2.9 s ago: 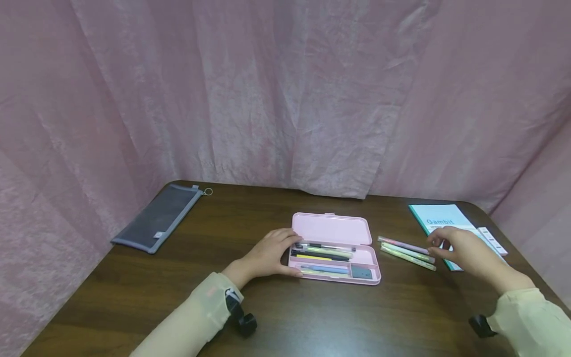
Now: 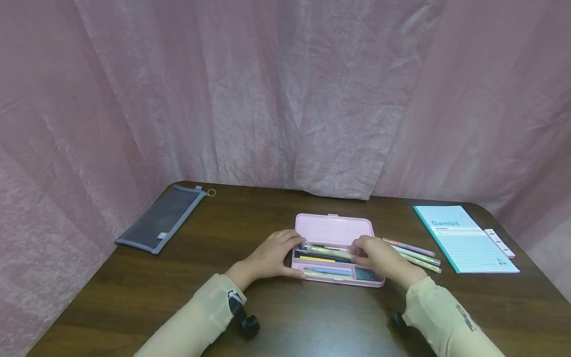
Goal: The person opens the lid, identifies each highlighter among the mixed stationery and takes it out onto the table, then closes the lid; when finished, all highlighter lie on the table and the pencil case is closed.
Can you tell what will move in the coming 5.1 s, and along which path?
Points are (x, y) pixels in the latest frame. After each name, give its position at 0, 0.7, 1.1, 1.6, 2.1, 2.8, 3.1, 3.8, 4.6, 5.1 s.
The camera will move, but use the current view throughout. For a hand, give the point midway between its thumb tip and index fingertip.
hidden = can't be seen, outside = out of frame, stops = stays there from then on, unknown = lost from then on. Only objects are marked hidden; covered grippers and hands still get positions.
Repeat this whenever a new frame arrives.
pale green highlighter: (329, 252) (343, 249) (353, 247) (369, 244) (390, 246) (408, 253) (412, 259) (414, 264) (416, 266) (419, 268)
right hand: (347, 258) (360, 252) (371, 251) (390, 249) (410, 253) (429, 263) (432, 269) (432, 275) (435, 268) (423, 249)

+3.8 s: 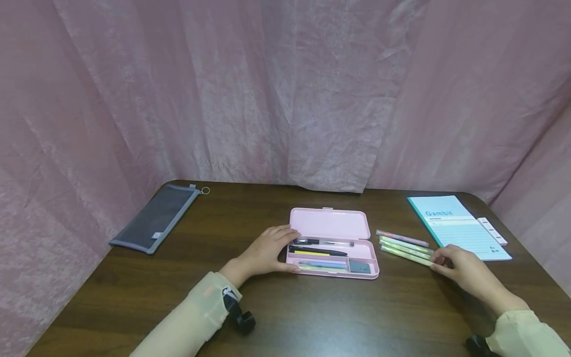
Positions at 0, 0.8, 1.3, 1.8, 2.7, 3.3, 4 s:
right hand: (426, 265) (428, 258) (416, 240) (389, 233) (346, 253) (334, 265) (332, 267)

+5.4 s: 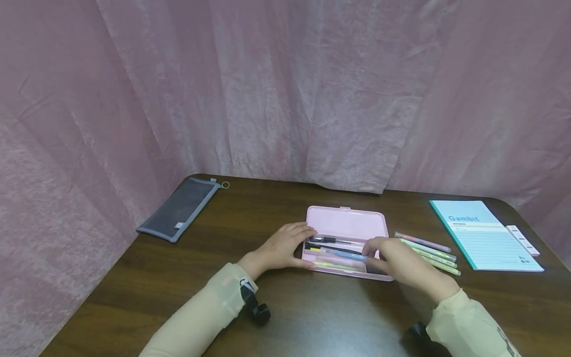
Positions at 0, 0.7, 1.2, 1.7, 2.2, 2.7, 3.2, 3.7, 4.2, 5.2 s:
pale blue highlighter: (344, 254) (376, 247) (410, 253) (426, 261) (429, 264) (426, 266) (426, 267) (426, 268) (431, 270) (431, 270)
right hand: (361, 259) (393, 254) (429, 262) (444, 270) (447, 274) (443, 275) (442, 277) (443, 273) (434, 258) (374, 251)

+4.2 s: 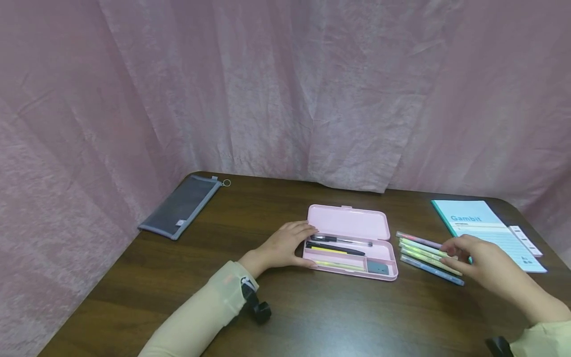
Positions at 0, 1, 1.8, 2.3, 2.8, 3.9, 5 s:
pale yellow highlighter: (340, 266) (340, 266) (340, 266) (337, 265) (337, 266) (348, 256) (399, 254)
right hand: (436, 257) (375, 250) (349, 266) (346, 268) (347, 269) (361, 260) (417, 264)

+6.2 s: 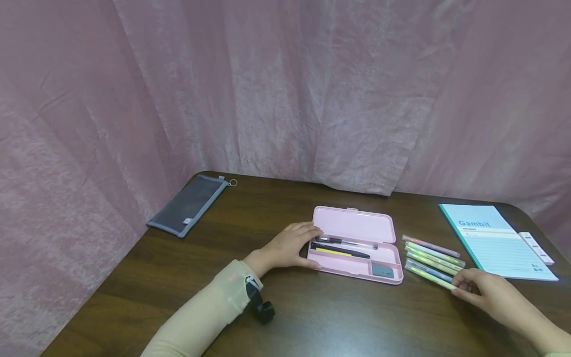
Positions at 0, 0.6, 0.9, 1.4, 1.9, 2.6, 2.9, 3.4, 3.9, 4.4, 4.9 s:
right hand: (448, 289) (448, 291) (450, 292) (448, 288) (431, 266) (401, 236) (390, 235) (388, 235) (390, 236) stops

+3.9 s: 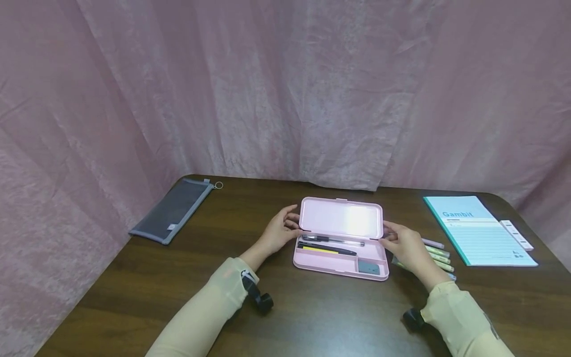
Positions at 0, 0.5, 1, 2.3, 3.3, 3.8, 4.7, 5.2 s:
left hand: (297, 218) (299, 221) (299, 224) (300, 226) (304, 230) (310, 240) (313, 247) (313, 247)
right hand: (377, 231) (378, 231) (378, 234) (382, 224) (378, 232) (373, 243) (367, 256) (365, 255)

